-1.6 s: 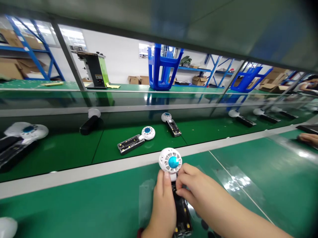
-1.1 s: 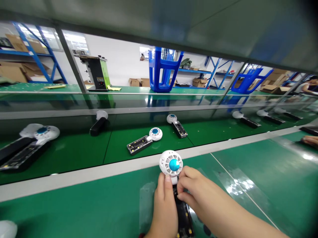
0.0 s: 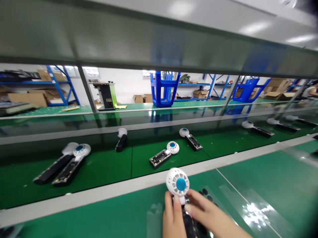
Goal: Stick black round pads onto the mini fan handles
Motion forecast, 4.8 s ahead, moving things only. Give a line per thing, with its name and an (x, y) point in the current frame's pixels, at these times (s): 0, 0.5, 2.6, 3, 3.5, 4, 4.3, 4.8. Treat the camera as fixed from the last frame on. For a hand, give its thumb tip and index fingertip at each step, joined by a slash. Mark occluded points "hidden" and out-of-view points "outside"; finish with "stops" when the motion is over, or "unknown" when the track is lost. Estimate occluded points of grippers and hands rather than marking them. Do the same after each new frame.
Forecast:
white mini fan with black handle: (182, 206) (154, 154) (203, 137) stops
white mini fan with black handle: (164, 154) (172, 151) (183, 233) (181, 230) (182, 234) (182, 233) (183, 230) (184, 223)
left hand: (174, 194)/(173, 190) (151, 144)/(153, 148) (172, 194)/(190, 213) (173, 193)/(189, 211) (173, 192)/(190, 212) (174, 194)/(189, 211) (176, 195)/(187, 203) (176, 195)/(185, 198)
right hand: (187, 199)/(179, 185) (159, 161)/(157, 155) unknown

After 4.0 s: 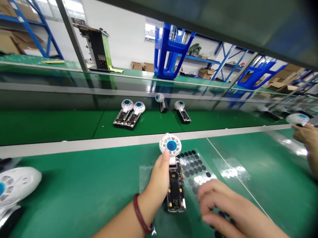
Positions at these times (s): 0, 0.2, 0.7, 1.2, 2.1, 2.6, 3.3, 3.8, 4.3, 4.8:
white mini fan with black handle: (173, 172) (175, 170) (175, 166) (175, 165) (160, 139) (155, 129) (143, 108) stops
white mini fan with black handle: (161, 102) (161, 102) (161, 102) (161, 102) (161, 102) (187, 99) (195, 125) (172, 174) (174, 178) (173, 173)
left hand: (168, 149)/(178, 163) (169, 151)/(177, 157) (169, 151)/(175, 155) (168, 151)/(174, 155) unknown
right hand: (198, 199)/(198, 208) (181, 168)/(179, 173) (181, 171)/(179, 176) (181, 171)/(177, 175) (182, 137)/(175, 139) (186, 107)/(186, 106) (190, 169)/(184, 164) unknown

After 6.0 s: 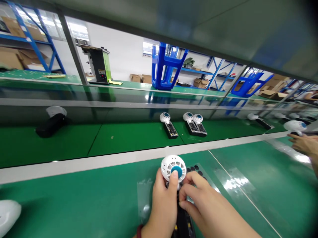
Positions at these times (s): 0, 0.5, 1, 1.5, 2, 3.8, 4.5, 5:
white mini fan with black handle: (177, 196) (178, 196) (175, 190) (153, 150) (141, 129) (189, 123) stops
white mini fan with black handle: (191, 123) (191, 123) (191, 123) (205, 119) (210, 118) (172, 204) (176, 199) (175, 197)
right hand: (187, 198)/(183, 206) (188, 202)/(182, 206) (179, 202)/(178, 174) (203, 126)/(207, 124) (205, 128)/(210, 127) (196, 237)/outside (181, 201)/(179, 207) (181, 203)/(179, 208)

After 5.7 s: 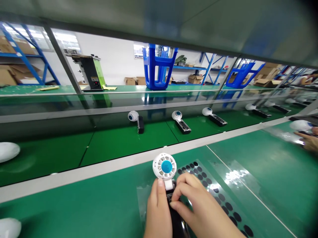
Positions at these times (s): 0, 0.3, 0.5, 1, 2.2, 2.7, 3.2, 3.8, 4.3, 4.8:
white mini fan with black handle: (171, 194) (170, 195) (170, 195) hidden (205, 118) stops
white mini fan with black handle: (138, 122) (138, 122) (138, 122) (138, 122) (166, 201) (166, 203) (168, 202) (168, 197) (168, 194) (168, 191)
right hand: (180, 203)/(175, 204) (172, 203)/(169, 174) (170, 200)/(168, 177) (159, 132)/(161, 127) unknown

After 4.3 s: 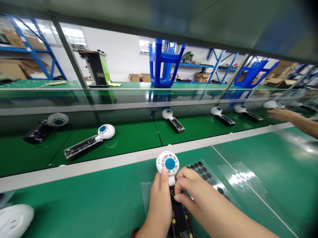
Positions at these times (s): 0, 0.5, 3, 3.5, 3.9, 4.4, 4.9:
white mini fan with black handle: (174, 192) (174, 189) (175, 123) stops
white mini fan with black handle: (90, 142) (90, 142) (173, 169) (174, 169) (176, 169) (180, 168) (180, 168)
left hand: (164, 167)/(173, 172) (165, 167)/(174, 172) (182, 164)/(173, 164) (182, 165)/(173, 164) (167, 162)/(173, 165) (168, 166)/(169, 162) (167, 167)/(170, 163)

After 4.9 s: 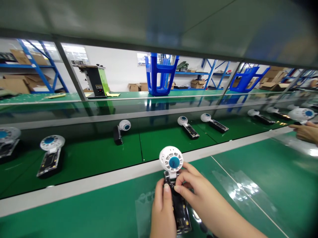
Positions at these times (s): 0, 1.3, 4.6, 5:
white mini fan with black handle: (175, 188) (174, 188) hidden (165, 127)
white mini fan with black handle: (120, 131) (120, 131) (178, 137) (170, 173)
left hand: (164, 184)/(167, 178) (164, 184)/(166, 179) (169, 139)/(170, 143) (172, 164)/(167, 164)

